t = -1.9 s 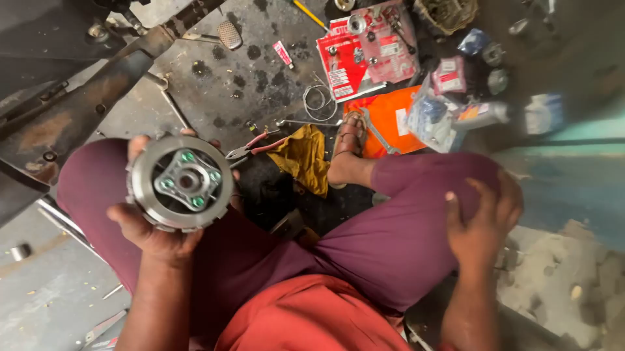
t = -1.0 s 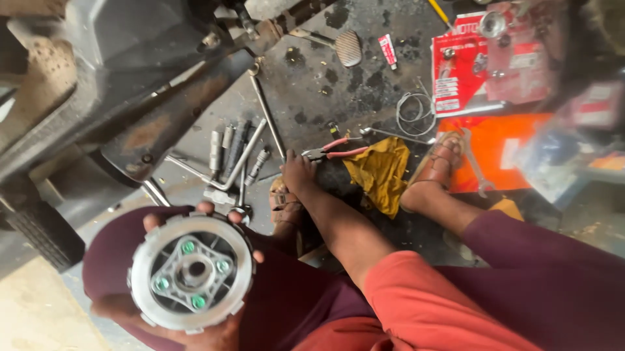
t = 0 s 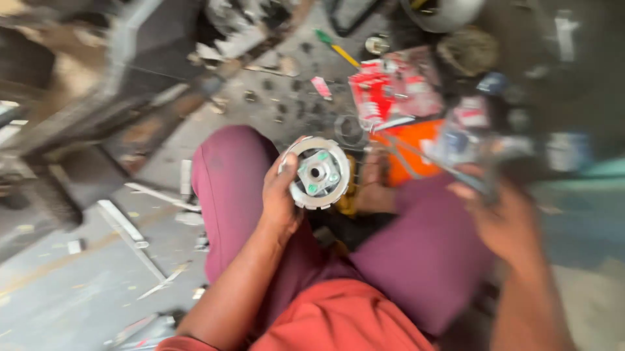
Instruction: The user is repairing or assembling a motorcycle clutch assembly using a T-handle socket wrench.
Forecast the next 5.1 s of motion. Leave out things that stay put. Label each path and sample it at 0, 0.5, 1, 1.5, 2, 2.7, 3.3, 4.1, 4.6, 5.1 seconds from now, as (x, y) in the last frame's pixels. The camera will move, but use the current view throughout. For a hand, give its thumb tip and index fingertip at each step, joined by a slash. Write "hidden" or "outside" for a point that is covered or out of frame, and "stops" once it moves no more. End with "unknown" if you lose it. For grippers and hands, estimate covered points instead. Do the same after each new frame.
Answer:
round metal clutch assembly: (316, 173) (350, 167) (335, 172) (347, 168) (335, 169) (319, 175) (328, 171) (339, 167) (334, 165) (324, 169)
T-handle socket wrench with blue grip: (435, 163) (514, 218) (502, 179) (512, 175) (459, 132) (453, 140) (509, 135) (537, 200) (467, 175) (450, 168)
left hand: (293, 156)/(306, 140) (346, 141)/(335, 133) (341, 213)/(333, 126) (343, 205)/(354, 129) (332, 212)/(329, 123) (310, 216)/(316, 148) (323, 207)/(323, 138) (333, 211)/(332, 127) (328, 202)/(327, 124) (317, 206)/(324, 134)
right hand: (459, 190)/(465, 171) (620, 299)/(623, 272) (553, 235)/(561, 226) (537, 192)/(551, 169) (503, 132)/(530, 99) (530, 112)/(494, 90) (514, 147)/(493, 115) (567, 188)/(553, 167) (515, 164)/(529, 124) (478, 152)/(517, 126)

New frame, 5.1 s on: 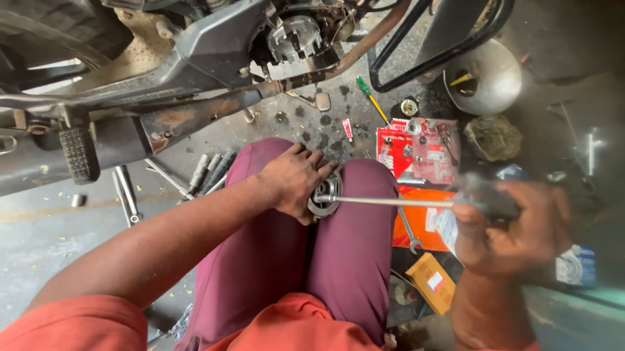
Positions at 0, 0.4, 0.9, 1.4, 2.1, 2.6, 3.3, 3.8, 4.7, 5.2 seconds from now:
round metal clutch assembly: (323, 191) (322, 189) (320, 208) (317, 194) (320, 189) (323, 187) (316, 204) (315, 198) (318, 195) (317, 201)
T-handle socket wrench with blue grip: (415, 203) (423, 196) (419, 212) (459, 208) (438, 195) (430, 202) (430, 207) (449, 202) (433, 185) (431, 183)
left hand: (307, 222)/(332, 160) (311, 223)/(326, 156) (301, 234)/(327, 179) (304, 226)/(328, 172) (309, 220)/(329, 163) (309, 218)/(330, 163) (296, 225)/(321, 180) (299, 237)/(330, 163) (309, 228)/(326, 165) (304, 229)/(321, 167)
right hand: (456, 207)/(496, 194) (475, 171)/(484, 185) (489, 198)/(481, 187) (587, 220)/(555, 201) (524, 154)/(523, 182) (472, 203)/(499, 189) (548, 243)/(488, 226) (614, 263)/(528, 220) (586, 220)/(522, 187) (536, 207)/(498, 179)

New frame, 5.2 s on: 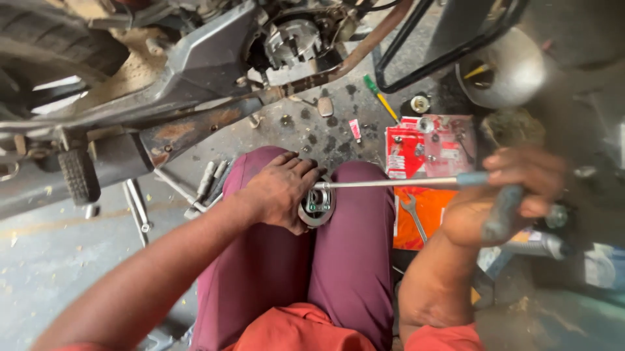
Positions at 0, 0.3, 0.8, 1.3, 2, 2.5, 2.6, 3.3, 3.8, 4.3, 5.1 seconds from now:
round metal clutch assembly: (315, 200) (315, 200) (313, 205) (314, 211) (298, 207) (317, 188) (326, 190) (309, 191) (316, 189) (313, 204) (323, 215)
T-handle socket wrench with blue grip: (425, 181) (429, 183) (433, 185) (434, 225) (396, 192) (413, 168) (403, 155) (356, 182) (351, 175) (354, 142) (392, 178)
left hand: (303, 228)/(320, 165) (302, 229)/(313, 179) (298, 237)/(309, 186) (295, 239)/(328, 187) (284, 237)/(308, 176) (305, 221)/(311, 166) (315, 227)/(314, 164) (298, 222)/(303, 164) (306, 230)/(304, 161) (327, 179)/(332, 166) (354, 197)/(361, 190)
right hand: (537, 208)/(498, 176) (540, 209)/(495, 188) (536, 194)/(493, 183) (561, 164)/(539, 157) (476, 199)/(523, 147) (494, 178)/(458, 152) (492, 172)/(448, 148) (360, 183)/(410, 112) (363, 171)/(395, 137) (390, 141)/(368, 115) (485, 170)/(440, 130)

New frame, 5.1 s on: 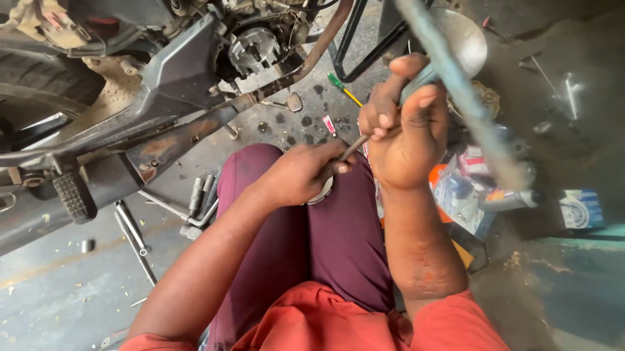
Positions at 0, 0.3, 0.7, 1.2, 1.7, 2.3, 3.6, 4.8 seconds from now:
round metal clutch assembly: (318, 187) (320, 190) (316, 188) (313, 179) (311, 181) (292, 164) (312, 185) (301, 182)
T-handle socket wrench with blue grip: (369, 135) (373, 135) (379, 156) (368, 149) (367, 146) (361, 148) (353, 121) (353, 133)
left hand: (342, 166)/(347, 160) (344, 169)/(347, 164) (331, 178)/(343, 174) (315, 202)/(329, 153) (316, 200)/(332, 155) (337, 172)/(338, 164) (342, 157)/(331, 148) (340, 153)/(341, 141)
right hand: (432, 98)/(396, 79) (422, 99)/(399, 91) (465, 131)/(425, 106) (395, 152)/(390, 165) (434, 61)/(404, 106) (388, 133)/(402, 111) (375, 97)/(385, 79) (435, 102)/(389, 92)

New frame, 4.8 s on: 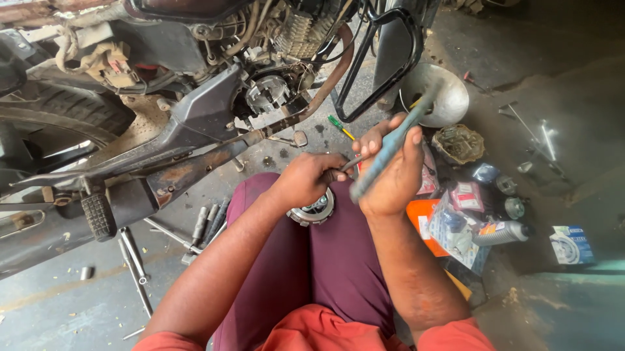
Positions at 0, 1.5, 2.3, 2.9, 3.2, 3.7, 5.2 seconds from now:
T-handle socket wrench with blue grip: (359, 159) (357, 136) (356, 133) (342, 142) (346, 134) (347, 141) (360, 175)
left hand: (346, 178)/(346, 167) (310, 233)/(300, 174) (312, 234)/(302, 170) (314, 234)/(297, 173) (315, 234)/(296, 174) (314, 236)/(297, 175) (316, 226)/(292, 172)
right hand: (426, 132)/(390, 125) (371, 107)/(377, 87) (347, 115)/(336, 107) (317, 142)/(306, 131) (339, 92)/(322, 93) (410, 63)/(377, 55) (379, 150)/(371, 106)

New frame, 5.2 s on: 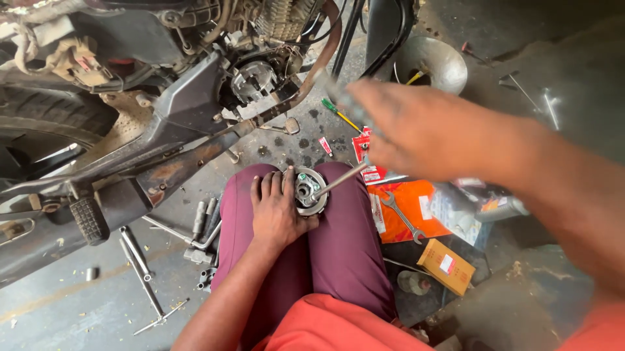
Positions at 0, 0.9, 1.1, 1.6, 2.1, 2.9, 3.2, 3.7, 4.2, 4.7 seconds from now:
T-handle socket wrench with blue grip: (355, 170) (346, 180) (330, 178) (357, 188) (331, 186) (352, 186) (352, 154) (348, 164) (336, 173) (345, 160)
left hand: (315, 220)/(288, 166) (307, 232)/(293, 171) (310, 230)/(293, 171) (313, 233)/(298, 174) (317, 227)/(297, 170) (314, 226)/(296, 169) (314, 224)/(300, 172) (310, 226)/(294, 168) (312, 230)/(295, 171) (317, 226)/(296, 169)
right hand: (375, 142)/(365, 94) (341, 122)/(334, 75) (360, 110)/(342, 67) (339, 141)/(334, 96) (347, 157)/(331, 157) (357, 114)/(327, 133) (303, 201)/(295, 184) (431, 165)/(418, 146) (319, 149)/(317, 109) (366, 134)/(348, 82)

